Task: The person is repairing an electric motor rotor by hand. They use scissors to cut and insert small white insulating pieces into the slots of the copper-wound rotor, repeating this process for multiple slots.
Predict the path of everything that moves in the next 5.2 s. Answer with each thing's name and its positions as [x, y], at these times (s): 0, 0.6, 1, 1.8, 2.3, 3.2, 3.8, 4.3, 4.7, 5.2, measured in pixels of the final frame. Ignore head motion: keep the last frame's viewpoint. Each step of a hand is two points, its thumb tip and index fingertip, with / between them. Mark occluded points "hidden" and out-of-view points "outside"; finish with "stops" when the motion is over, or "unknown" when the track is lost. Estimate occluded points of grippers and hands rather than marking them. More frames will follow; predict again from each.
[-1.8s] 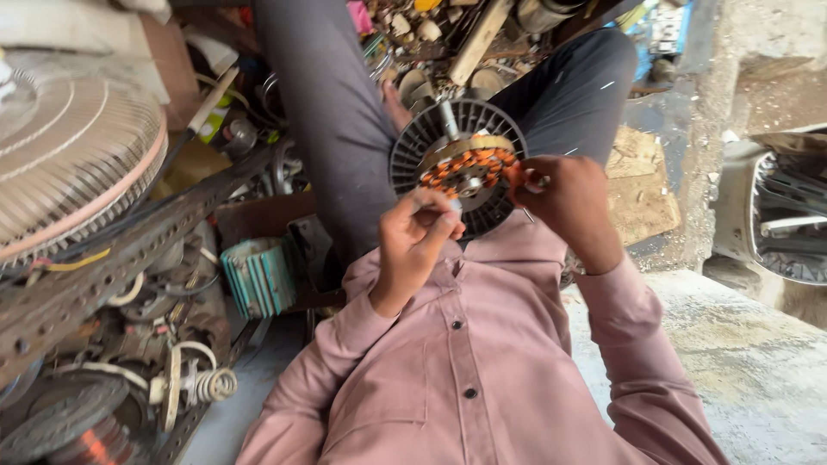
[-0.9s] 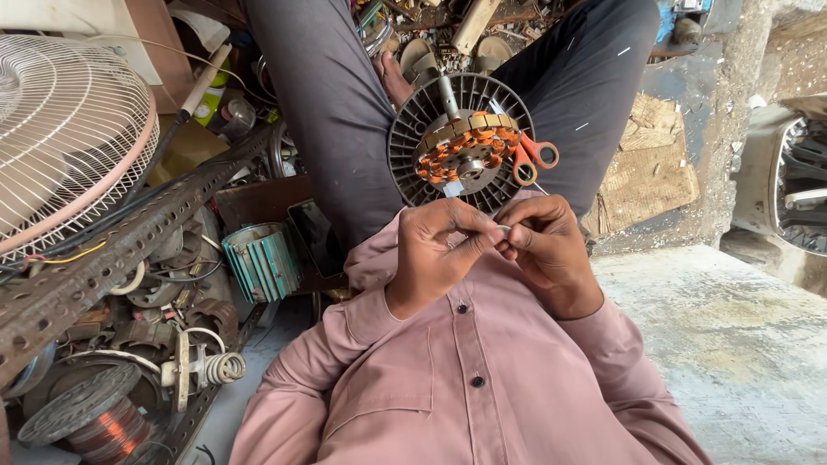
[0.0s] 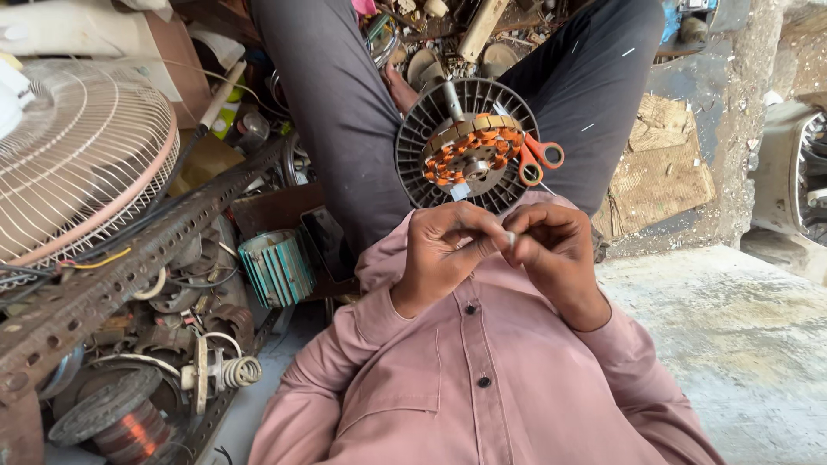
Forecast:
small white insulating piece: [510, 238] [504, 224] [503, 226] [507, 201] [507, 186] [509, 155] [508, 159] [507, 163] [506, 165] [478, 163]
left hand: [502, 241]/[500, 232] [500, 232]/[494, 225] [499, 221]/[495, 223] [475, 197]/[468, 184] [485, 151]/[468, 119] [481, 158]/[470, 133] [482, 156]/[474, 132] [484, 158]/[475, 135] [483, 165]/[474, 134] [478, 167]/[472, 133]
right hand: [516, 247]/[514, 236] [508, 230]/[514, 212] [513, 230]/[509, 220] [507, 201]/[511, 197] [534, 159]/[530, 159] [513, 149]/[522, 147] [525, 168]/[521, 154] [520, 169]/[518, 153] [510, 155]/[515, 151] [490, 163]/[485, 151]

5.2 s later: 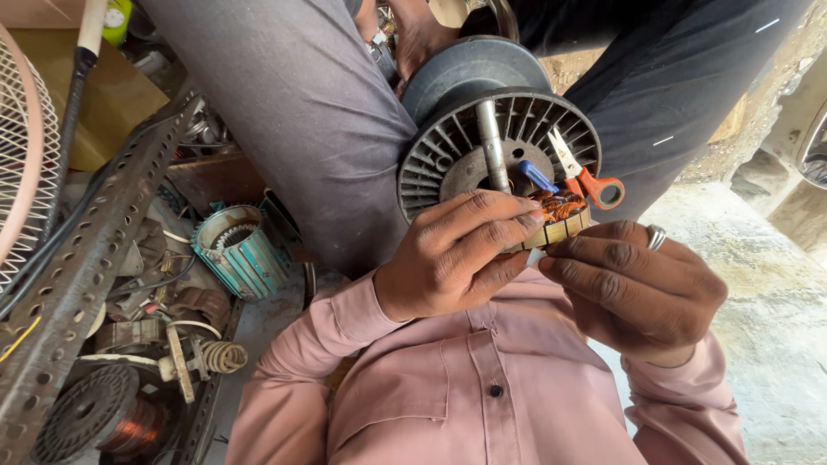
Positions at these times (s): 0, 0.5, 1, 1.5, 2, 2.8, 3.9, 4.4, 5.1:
copper-wound motor rotor: [527, 223] [517, 229] [512, 223] [511, 220] [498, 211] [502, 204] [533, 250] stops
orange-handled scissors: [581, 178] [581, 178] [581, 178] [581, 178] [581, 178] [581, 178] [581, 178] [581, 178] [588, 277]
small white insulating piece: [535, 258] [523, 255] [520, 245] [521, 251] [512, 261] hidden hidden hidden hidden
left hand: [532, 253]/[535, 219] [481, 263]/[508, 217] [507, 248]/[510, 225] [496, 265]/[500, 216] [500, 257]/[456, 231] [511, 257]/[463, 220] [446, 297]/[439, 306] [516, 311]/[499, 301] [502, 312]/[504, 305]
right hand: [551, 254]/[550, 251] [538, 254]/[539, 246] [531, 234]/[532, 237] [540, 251]/[540, 243] [524, 255]/[554, 239] [529, 247]/[536, 215] [501, 264]/[500, 251] [525, 295]/[520, 284] [570, 302]/[582, 267]

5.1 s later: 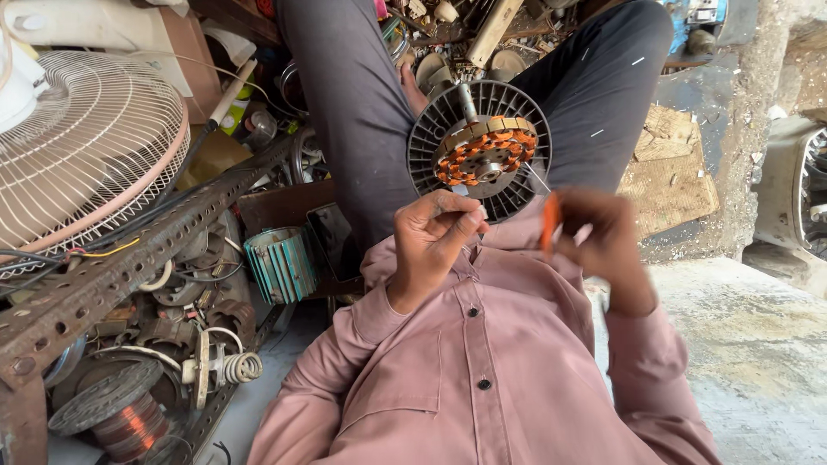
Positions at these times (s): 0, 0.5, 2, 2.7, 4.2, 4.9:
orange-handled scissors: [550, 220] [513, 255] [524, 180] [545, 168] stops
small white insulating piece: [482, 213] [495, 212] [479, 213] [514, 241] [520, 227] [523, 233]
left hand: [474, 215]/[475, 208] [490, 218]/[491, 212] [471, 215]/[469, 206] [514, 245]/[505, 241] [515, 219]/[510, 225] [519, 228]/[511, 228]
right hand: [536, 232]/[541, 205] [500, 284]/[496, 239] [532, 181]/[532, 170] [527, 245]/[522, 241] [527, 236]/[526, 223] [529, 239]/[525, 231]

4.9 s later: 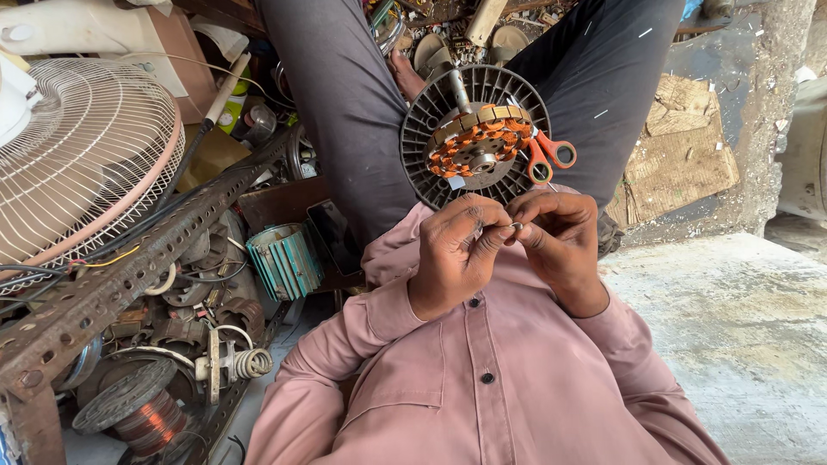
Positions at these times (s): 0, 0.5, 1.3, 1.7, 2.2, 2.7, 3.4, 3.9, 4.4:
copper-wound motor rotor: [479, 142] [479, 142] [479, 153] [484, 147] [489, 159] [483, 161] [473, 162] [462, 139] [472, 134]
small white insulating piece: [517, 226] [511, 218] [508, 159] [491, 159] [490, 162] [478, 157] [471, 160] [474, 167] [484, 170]
left hand: [511, 222]/[503, 222] [504, 213]/[494, 208] [470, 169]/[460, 146] [477, 174]/[458, 156] [484, 193]/[467, 164] [476, 192]/[475, 171] [473, 191]/[470, 166] [461, 165]/[442, 115] [482, 175]/[416, 102]
right hand: [523, 232]/[520, 222] [509, 225]/[514, 212] [521, 158]/[523, 156] [504, 169]/[499, 153] [518, 169]/[499, 147] [490, 159]/[487, 143] [474, 162]/[472, 148] [487, 163]/[489, 153] [491, 167]/[508, 158]

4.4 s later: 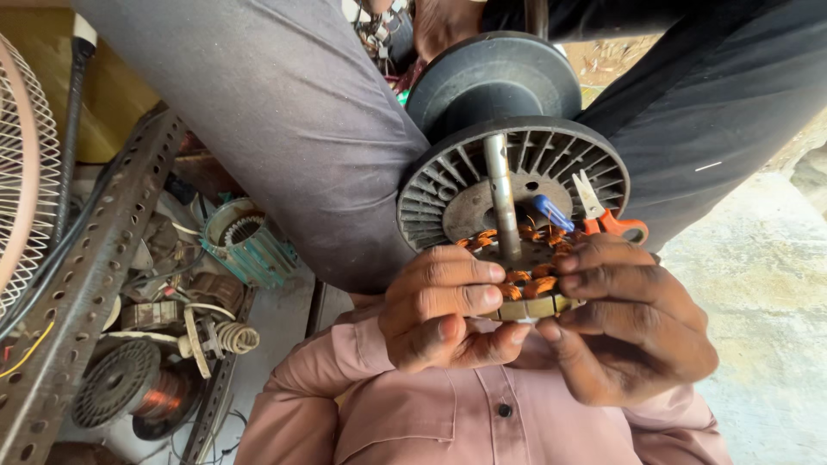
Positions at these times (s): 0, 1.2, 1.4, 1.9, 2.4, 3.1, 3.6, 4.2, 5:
copper-wound motor rotor: [525, 273] [507, 273] [508, 283] [543, 265] stops
orange-handled scissors: [601, 217] [601, 217] [601, 217] [628, 221] [629, 235] [681, 244] [583, 327] [583, 280] [528, 397]
small white insulating piece: [490, 339] [490, 339] [490, 339] [490, 339] [487, 303] [485, 369] [514, 397] [518, 410] [523, 449]
left hand: [526, 332]/[451, 318] [513, 326]/[475, 308] [521, 326]/[491, 305] [477, 310]/[457, 308] [489, 286]/[479, 273] [479, 344]/[482, 334] [505, 369]/[508, 358] [504, 377]/[505, 369] [510, 411]/[509, 403]
right hand: [543, 322]/[570, 311] [533, 327]/[551, 295] [536, 329]/[551, 288] [609, 263]/[637, 251] [608, 267]/[658, 233] [635, 277]/[658, 242] [562, 367]/[581, 322] [559, 307]/[575, 270] [508, 420]/[525, 383]

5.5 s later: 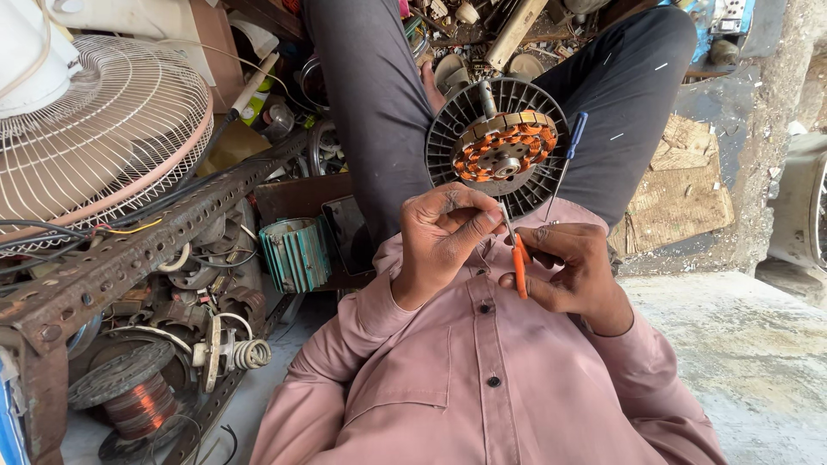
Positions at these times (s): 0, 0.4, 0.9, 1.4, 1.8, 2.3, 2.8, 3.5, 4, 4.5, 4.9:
orange-handled scissors: [518, 252] [519, 253] [559, 203] [540, 194] [544, 188] stops
small white insulating piece: [501, 209] [502, 207] [477, 201] [493, 213] [515, 230] [518, 242] [511, 231] [519, 231] [521, 232] [524, 222] [548, 190]
left hand: [494, 214]/[495, 209] [496, 213]/[496, 207] [483, 204]/[480, 192] [487, 217]/[485, 214] [508, 227]/[482, 203] [519, 246]/[489, 214] [515, 237]/[503, 227] [514, 236]/[509, 230] [516, 225]/[514, 227] [518, 217]/[512, 214] [512, 185]/[511, 168]
right hand: [505, 279]/[509, 234] [505, 280]/[513, 240] [539, 219]/[553, 207] [533, 197]/[546, 202] [529, 229]/[525, 225] [525, 243]/[526, 237] [521, 232]/[519, 227] [531, 243]/[533, 223] [532, 236]/[527, 228] [523, 225]/[528, 217] [552, 191]/[553, 187]

